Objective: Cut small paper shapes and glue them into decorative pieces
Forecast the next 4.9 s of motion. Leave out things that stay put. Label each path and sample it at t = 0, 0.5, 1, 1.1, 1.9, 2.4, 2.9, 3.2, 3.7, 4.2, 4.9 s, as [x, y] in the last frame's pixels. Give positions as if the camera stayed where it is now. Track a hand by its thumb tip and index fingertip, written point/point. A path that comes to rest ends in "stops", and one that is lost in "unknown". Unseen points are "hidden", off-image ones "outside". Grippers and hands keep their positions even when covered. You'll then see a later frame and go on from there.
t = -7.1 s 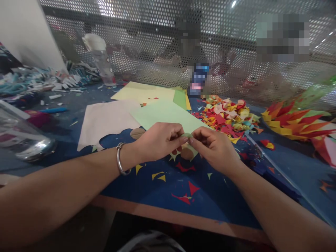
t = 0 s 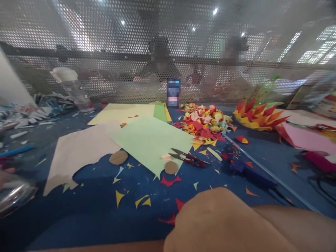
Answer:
small green paper circle: hidden hidden [150, 177] [163, 161] [169, 158] [161, 150] [163, 154] [164, 153] [165, 155] stops

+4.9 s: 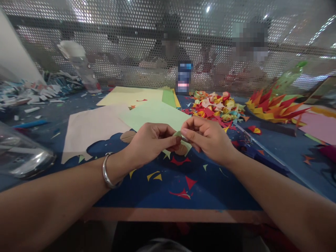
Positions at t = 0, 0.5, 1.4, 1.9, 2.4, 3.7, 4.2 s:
small green paper circle: [178, 134] [179, 132] [184, 125] [181, 129] [184, 123] [180, 127] [179, 129]
small pale pink paper circle: hidden hidden [170, 113] [170, 113] [170, 112] [176, 131] [178, 130]
left hand: [184, 140]/[181, 142] [184, 135]/[180, 139] [177, 141]/[177, 137] [181, 131]/[179, 129] [171, 119]/[171, 109] [178, 131]/[175, 130] [180, 128]/[173, 126]
right hand: [180, 131]/[184, 134] [184, 127]/[186, 132] [188, 121]/[190, 125] [183, 127]/[186, 130] [187, 123]/[190, 126] [185, 128]/[187, 129] [184, 131]/[185, 131]

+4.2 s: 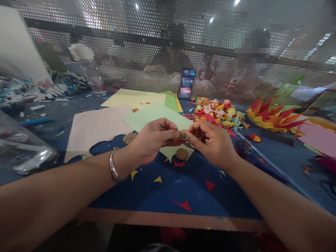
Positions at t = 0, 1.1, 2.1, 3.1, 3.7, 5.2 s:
small pale pink paper circle: [182, 135] [181, 132] [180, 131] [181, 131] [179, 135] [180, 128]
left hand: [183, 132]/[176, 130] [182, 132]/[175, 126] [181, 129]/[176, 125] [184, 136]/[175, 124] [180, 137]/[175, 129] [181, 134]/[177, 130]
right hand: [187, 136]/[188, 136] [183, 138]/[185, 133] [183, 136]/[185, 137] [185, 138]/[185, 138] [182, 138]/[184, 140] [257, 169]/[258, 159]

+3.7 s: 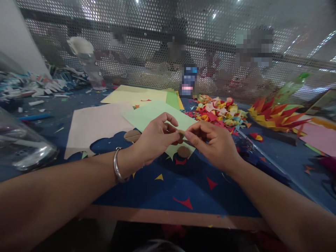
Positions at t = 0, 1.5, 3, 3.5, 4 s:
small green paper circle: [182, 133] [179, 131] [188, 140] [189, 146] [190, 147]
small pale pink paper circle: [182, 132] [183, 125] [191, 135] [194, 141] [195, 141]
blue hot glue gun: [261, 162] [264, 167] [261, 169] [252, 169] [244, 169]
left hand: [182, 135]/[177, 126] [183, 131]/[179, 128] [185, 142]/[185, 139] [186, 146]/[187, 144] [185, 146]/[187, 144]
right hand: [185, 136]/[186, 138] [259, 168]/[260, 158] [249, 178]/[244, 182] unknown

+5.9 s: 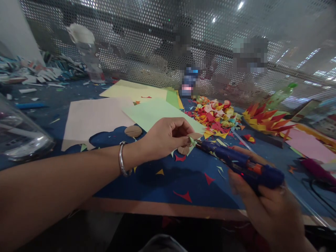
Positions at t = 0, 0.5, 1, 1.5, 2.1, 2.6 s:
small green paper circle: [192, 140] [193, 137] [185, 131] [186, 134] [189, 133] [191, 134]
small pale pink paper circle: [196, 136] [196, 132] [188, 127] [190, 132] [188, 131] [191, 133]
blue hot glue gun: [246, 165] [252, 161] [243, 150] [248, 155] [259, 164] [259, 164]
left hand: [194, 141]/[193, 138] [194, 136]/[192, 131] [188, 132]/[183, 128] [190, 137]/[186, 133] [188, 133]/[188, 130] [191, 134]/[188, 133]
right hand: [232, 174]/[232, 154] [239, 168]/[243, 145] [246, 157]/[241, 141] [211, 144]/[208, 131] [193, 134]/[192, 135] [196, 135]/[194, 140]

